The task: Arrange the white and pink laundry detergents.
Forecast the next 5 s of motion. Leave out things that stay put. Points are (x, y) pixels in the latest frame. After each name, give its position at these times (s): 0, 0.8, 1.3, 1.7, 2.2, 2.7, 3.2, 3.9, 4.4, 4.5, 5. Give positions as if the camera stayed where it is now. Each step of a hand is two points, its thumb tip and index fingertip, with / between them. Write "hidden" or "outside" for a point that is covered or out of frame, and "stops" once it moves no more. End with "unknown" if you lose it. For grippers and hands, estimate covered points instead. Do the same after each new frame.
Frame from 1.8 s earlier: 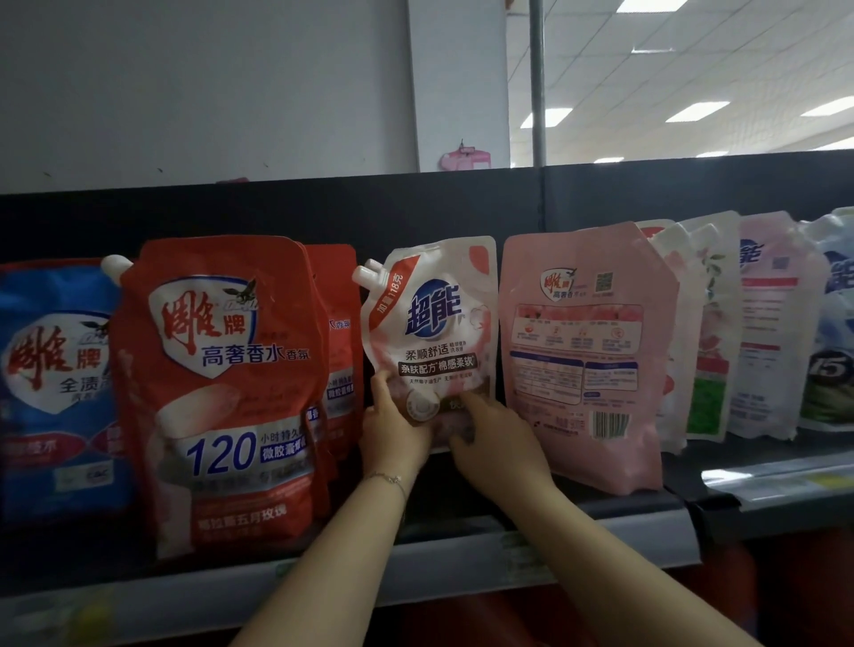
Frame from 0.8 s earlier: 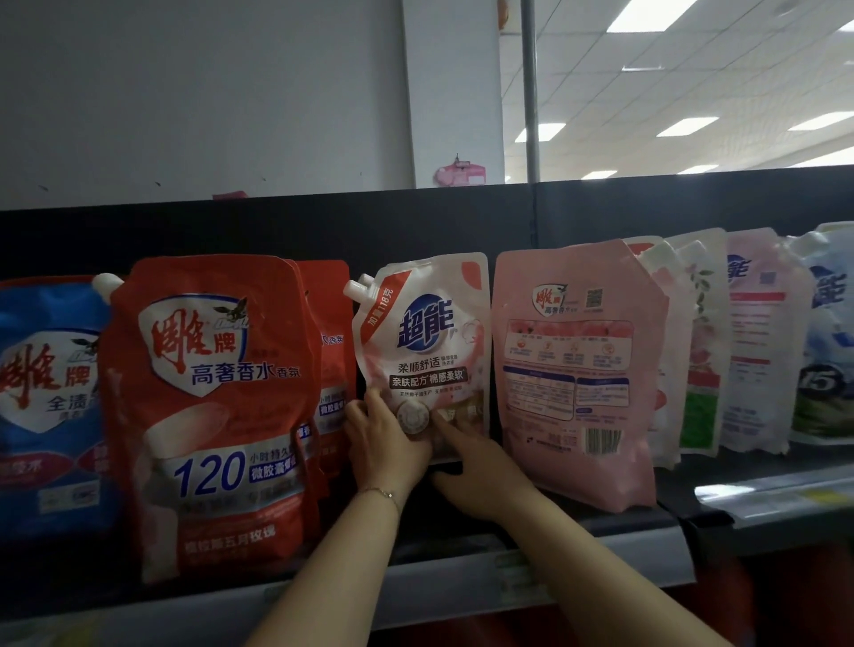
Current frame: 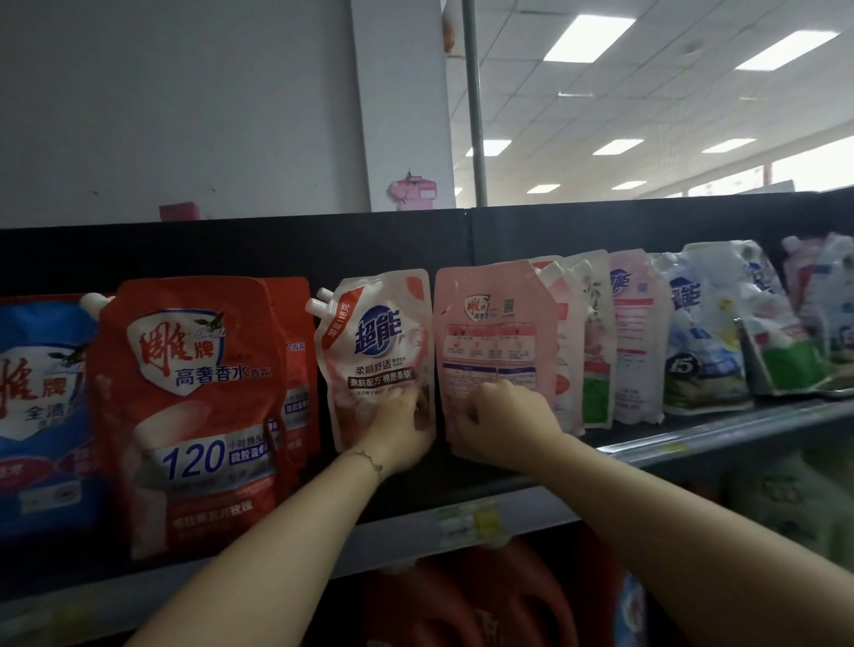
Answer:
white and pink detergent pouch: (379, 360) (352, 374) stops
large pink detergent pouch: (498, 360) (484, 368) (419, 362) (422, 366) (410, 372) (401, 370) (399, 371) (413, 360) (368, 348) (351, 346) (188, 368)
left hand: (435, 420)/(425, 404) (438, 461)/(424, 395) (413, 477)/(388, 405) (422, 460)/(402, 427) (426, 457)/(400, 430) (424, 455)/(376, 407) (420, 458)/(389, 422) (426, 450)/(376, 401) (382, 452)/(321, 403) (357, 455)/(301, 403) (187, 508)/(128, 449)
right hand: (458, 409)/(476, 426) (488, 428)/(511, 413) (396, 469)/(398, 440) (428, 449)/(424, 444) (448, 390)/(474, 404) (411, 401)/(438, 391) (410, 411)/(425, 400) (419, 424)/(433, 395) (376, 427)/(384, 392) (360, 428)/(371, 389) (174, 471)/(221, 426)

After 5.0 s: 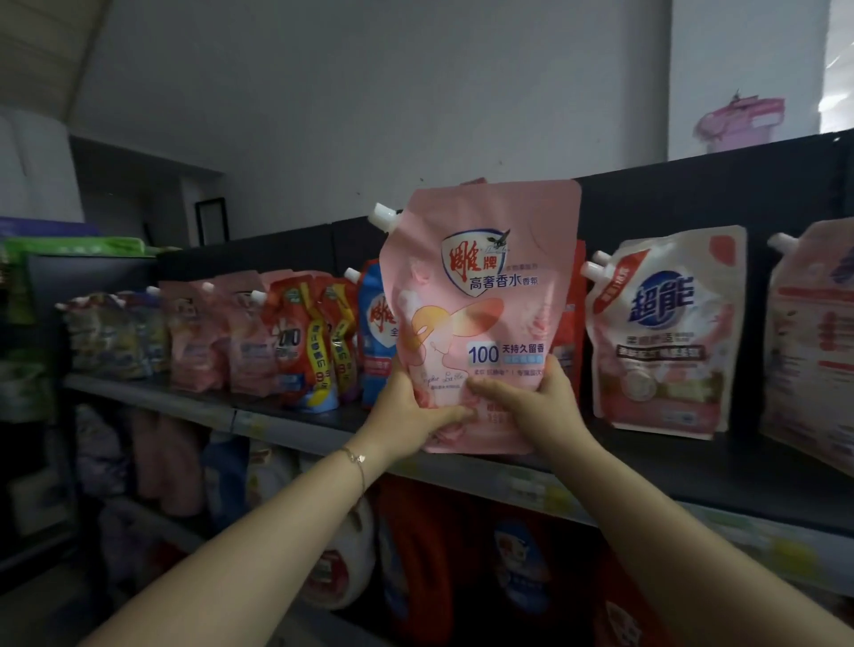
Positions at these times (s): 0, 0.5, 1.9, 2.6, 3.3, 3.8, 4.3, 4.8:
large pink detergent pouch: (480, 315) (333, 319) (214, 321) (237, 325) (221, 335) (229, 332) (217, 333) (218, 336)
left hand: (474, 418)/(441, 366) (330, 412)/(314, 363) (209, 386)/(211, 364) (232, 376)/(234, 355) (222, 386)/(203, 330) (235, 383)/(218, 334) (214, 387)/(217, 351) (219, 386)/(228, 366)
right hand: (469, 388)/(499, 365) (318, 384)/(365, 361) (204, 364)/(239, 349) (226, 360)/(260, 349) (228, 377)/(265, 339) (231, 386)/(223, 344) (215, 391)/(209, 350) (211, 390)/(220, 362)

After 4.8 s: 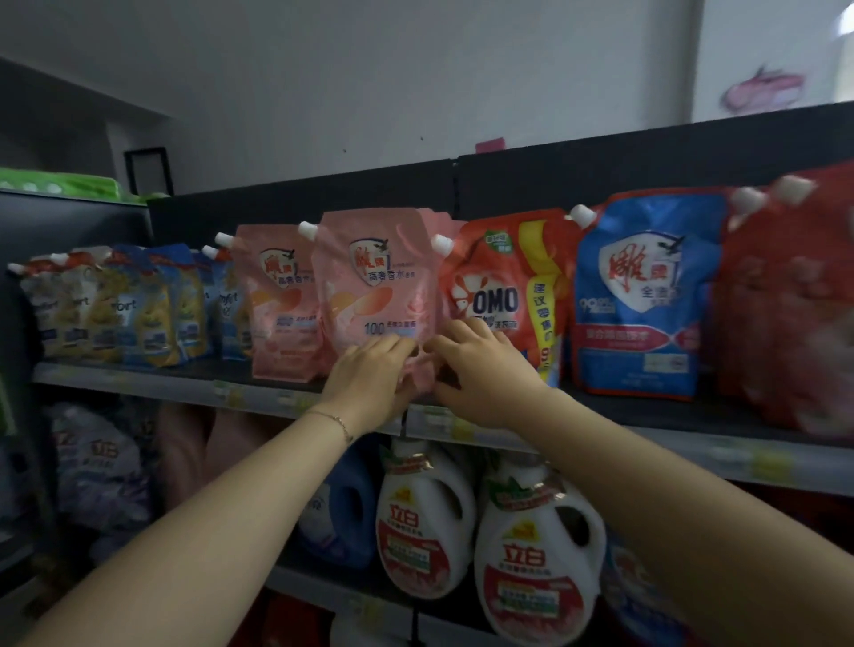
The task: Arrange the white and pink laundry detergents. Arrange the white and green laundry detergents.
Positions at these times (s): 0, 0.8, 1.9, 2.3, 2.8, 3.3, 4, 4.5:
left hand: (417, 373)/(417, 343) (694, 465)/(686, 424) outside outside outside outside outside outside
right hand: (431, 379)/(423, 338) (797, 480)/(769, 404) outside outside outside outside outside outside

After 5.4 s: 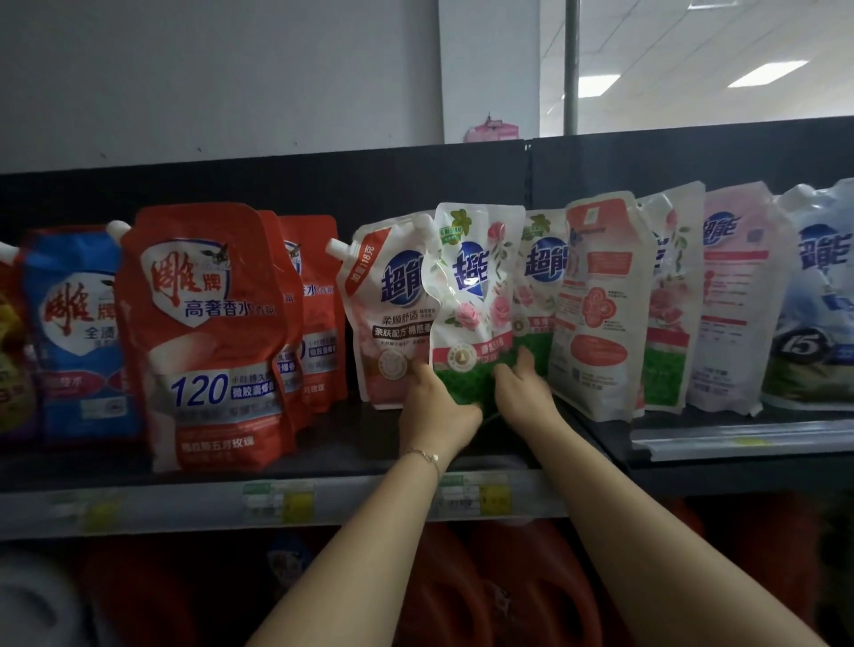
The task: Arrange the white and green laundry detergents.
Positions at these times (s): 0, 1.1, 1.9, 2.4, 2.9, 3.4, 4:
white and green floral detergent pouch: (472, 307) (477, 313) (451, 315) (475, 316) (495, 313) (516, 310) (516, 310)
white and pink detergent pouch: (603, 307) (604, 306) (541, 313) (564, 312) (535, 314) (417, 321) (406, 316)
left hand: (480, 402)/(440, 375) (454, 386)/(406, 356) (464, 386)/(410, 357) (464, 390)/(437, 351) (456, 426)/(476, 414) (389, 427)/(373, 384) (411, 413)/(406, 337)
right hand: (499, 366)/(511, 345) (605, 318)/(649, 322) (503, 325)/(493, 300) (516, 329)/(521, 357) (469, 335)/(476, 357) (357, 359)/(366, 376) (422, 408)/(440, 341)

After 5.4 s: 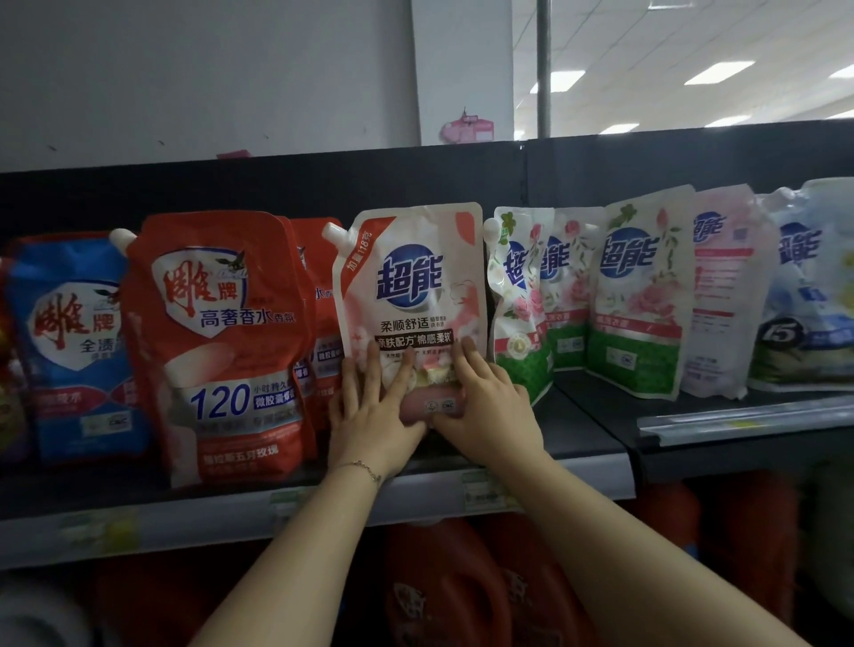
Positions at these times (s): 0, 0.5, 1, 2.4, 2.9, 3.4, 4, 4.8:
white and green floral detergent pouch: (522, 307) (526, 305) (530, 307) (593, 296) (626, 286) (673, 285) (806, 277) (806, 277)
white and green floral detergent pouch: (642, 293) (642, 293) (642, 293) (642, 293) (642, 293) (642, 293) (642, 293) (668, 278)
pale pink-backed detergent pouch: (726, 292) (726, 292) (726, 292) (726, 292) (740, 279) (748, 288) (744, 284) (736, 283)
left hand: (433, 413)/(411, 345) (404, 388)/(396, 369) (531, 375)/(497, 345) (556, 353)/(541, 352) (582, 347)/(508, 317) (573, 353)/(551, 355) (600, 381)/(591, 386) (593, 371)/(582, 373)
right hand: (429, 409)/(453, 335) (493, 359)/(495, 359) (543, 328)/(546, 323) (585, 345)/(583, 332) (618, 344)/(642, 306) (614, 353)/(619, 353) (682, 326)/(692, 341) (685, 316)/(678, 325)

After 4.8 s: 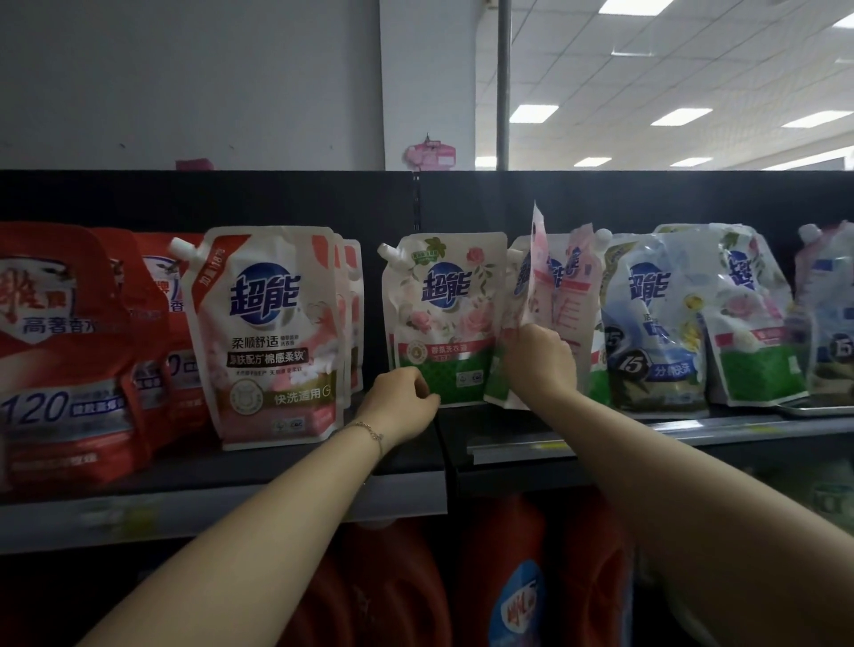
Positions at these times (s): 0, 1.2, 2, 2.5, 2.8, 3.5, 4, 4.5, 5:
white and green floral detergent pouch: (531, 307) (425, 303) (465, 331) (457, 329) (447, 325) (446, 325) (446, 327) (447, 325) (452, 324)
left hand: (437, 391)/(430, 393) (413, 335)/(441, 346) (422, 333)/(403, 336) (443, 416)/(455, 325) (432, 418)/(445, 323) (429, 411)/(439, 323) (440, 405)/(443, 337) (446, 392)/(454, 354) (514, 382)/(510, 374)
right hand: (523, 343)/(520, 351) (443, 342)/(445, 334) (487, 353)/(521, 319) (488, 396)/(463, 314) (474, 413)/(462, 321) (474, 402)/(455, 326) (479, 401)/(452, 330) (471, 403)/(453, 347) (542, 366)/(557, 381)

